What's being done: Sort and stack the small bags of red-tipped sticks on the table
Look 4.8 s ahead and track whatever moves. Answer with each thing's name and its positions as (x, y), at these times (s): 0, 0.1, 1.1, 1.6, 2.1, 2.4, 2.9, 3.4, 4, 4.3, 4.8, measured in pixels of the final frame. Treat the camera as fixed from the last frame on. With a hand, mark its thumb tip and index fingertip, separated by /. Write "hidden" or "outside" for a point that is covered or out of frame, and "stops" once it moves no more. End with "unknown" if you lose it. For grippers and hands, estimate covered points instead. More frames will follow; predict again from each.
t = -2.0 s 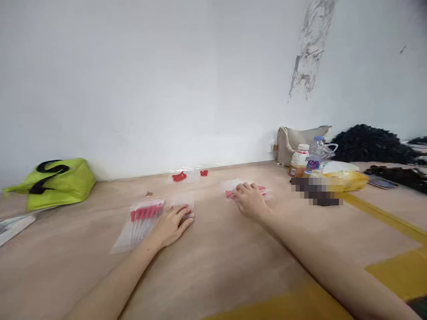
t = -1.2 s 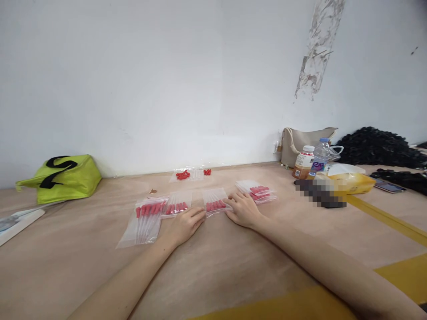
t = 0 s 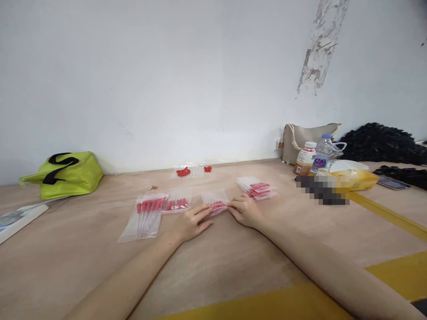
clear bag of red-tipped sticks: (216, 202) (215, 202) (208, 198) (212, 199) (205, 200) (203, 200) (180, 198) stops
clear bag of red-tipped sticks: hidden hidden hidden hidden hidden (249, 186) (250, 186) (250, 186) (216, 195) (218, 198) (212, 197)
left hand: (211, 221)/(214, 210) (208, 216)/(213, 212) (201, 212)/(206, 212) (201, 212)/(205, 212) (197, 209)/(199, 210) (200, 209)/(200, 202) (178, 205)/(176, 203) (195, 212)/(198, 206) (198, 213)/(202, 208) (206, 212)/(209, 209) (204, 209)/(207, 211)
right hand: (229, 207)/(226, 207) (228, 207)/(226, 208) (208, 210)/(209, 212) (227, 205)/(226, 207) (232, 205)/(236, 201) (247, 196)/(249, 187) (256, 192)/(254, 191) (253, 188)/(255, 183) (208, 211)/(210, 210) (231, 210)/(229, 204) (229, 205)/(228, 207)

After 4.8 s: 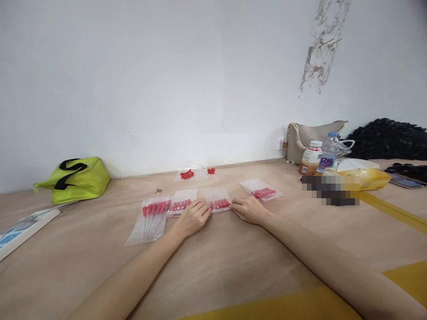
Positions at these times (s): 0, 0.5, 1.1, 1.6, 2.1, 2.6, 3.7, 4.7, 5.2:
clear bag of red-tipped sticks: (217, 199) (218, 199) (217, 200) (224, 200) (227, 201) (229, 199) (215, 199) stops
clear bag of red-tipped sticks: hidden hidden (260, 190) (260, 190) (256, 190) (256, 189) (242, 193) stops
left hand: (209, 212)/(212, 213) (209, 210)/(210, 213) (206, 211)/(206, 216) (201, 220)/(202, 197) (198, 219)/(197, 199) (233, 211)/(235, 201) (208, 211)/(212, 212) (207, 210)/(208, 216) (207, 211)/(210, 213)
right hand: (233, 207)/(233, 209) (216, 210)/(218, 212) (233, 205)/(231, 207) (242, 202)/(239, 204) (249, 204)/(247, 193) (266, 191)/(259, 190) (229, 207)/(227, 207) (226, 210)/(225, 209) (213, 209)/(215, 211)

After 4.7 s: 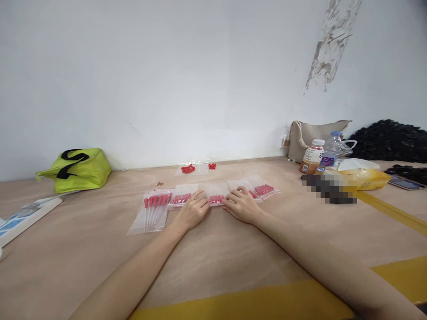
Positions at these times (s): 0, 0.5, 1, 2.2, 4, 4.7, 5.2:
clear bag of red-tipped sticks: (216, 195) (214, 193) (214, 194) (188, 194) (184, 193) stops
clear bag of red-tipped sticks: (242, 188) (242, 188) (242, 188) (227, 189) (212, 194) (214, 194) (216, 194)
stack of bagged red-tipped sticks: (263, 188) (263, 188) (263, 188) (263, 188) (246, 188) stops
left hand: (207, 204)/(208, 209) (206, 204)/(210, 207) (206, 206)/(209, 209) (206, 206)/(207, 194) (210, 205)/(212, 205) (204, 206)/(205, 208) (205, 205)/(208, 206)
right hand: (226, 204)/(225, 203) (213, 203)/(215, 205) (219, 204)/(219, 205) (236, 192)/(230, 190) (224, 193)/(226, 193) (230, 200)/(232, 205) (226, 202)/(227, 202)

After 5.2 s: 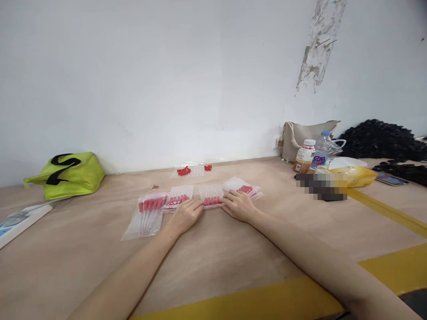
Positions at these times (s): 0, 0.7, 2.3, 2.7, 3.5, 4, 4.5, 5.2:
clear bag of red-tipped sticks: (211, 196) (210, 196) (193, 196) (224, 189) (235, 187) stops
stack of bagged red-tipped sticks: (177, 201) (177, 201) (192, 201) (224, 193) (236, 191) stops
stack of bagged red-tipped sticks: (243, 189) (243, 189) hidden hidden (253, 189) (257, 189) stops
clear bag of red-tipped sticks: (151, 215) (151, 215) (151, 215) (151, 215) (151, 215) (152, 213) (172, 208) (204, 200)
left hand: (202, 208)/(204, 209) (199, 208)/(201, 211) (198, 211)/(199, 198) (234, 204)/(231, 191) (194, 211)/(192, 200) (153, 202)/(133, 196) unknown
right hand: (222, 204)/(224, 204) (207, 209)/(210, 209) unknown

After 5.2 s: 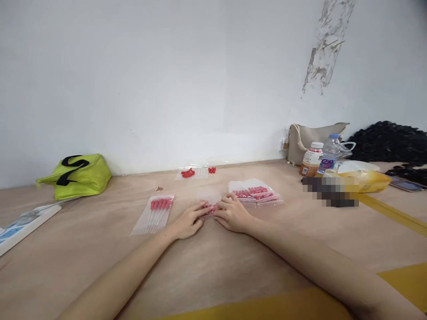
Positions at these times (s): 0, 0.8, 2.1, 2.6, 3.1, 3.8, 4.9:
left hand: (206, 220)/(214, 209) (209, 215)/(212, 216) (199, 215)/(202, 215) (213, 216)/(215, 214) (209, 215)/(211, 215) (205, 216)/(207, 215) (202, 221)/(203, 218)
right hand: (218, 215)/(217, 215) (219, 209)/(224, 209) (228, 208)/(232, 213) (220, 212)/(223, 215) (218, 212)/(220, 215) (218, 212)/(216, 214) (221, 208)/(220, 210)

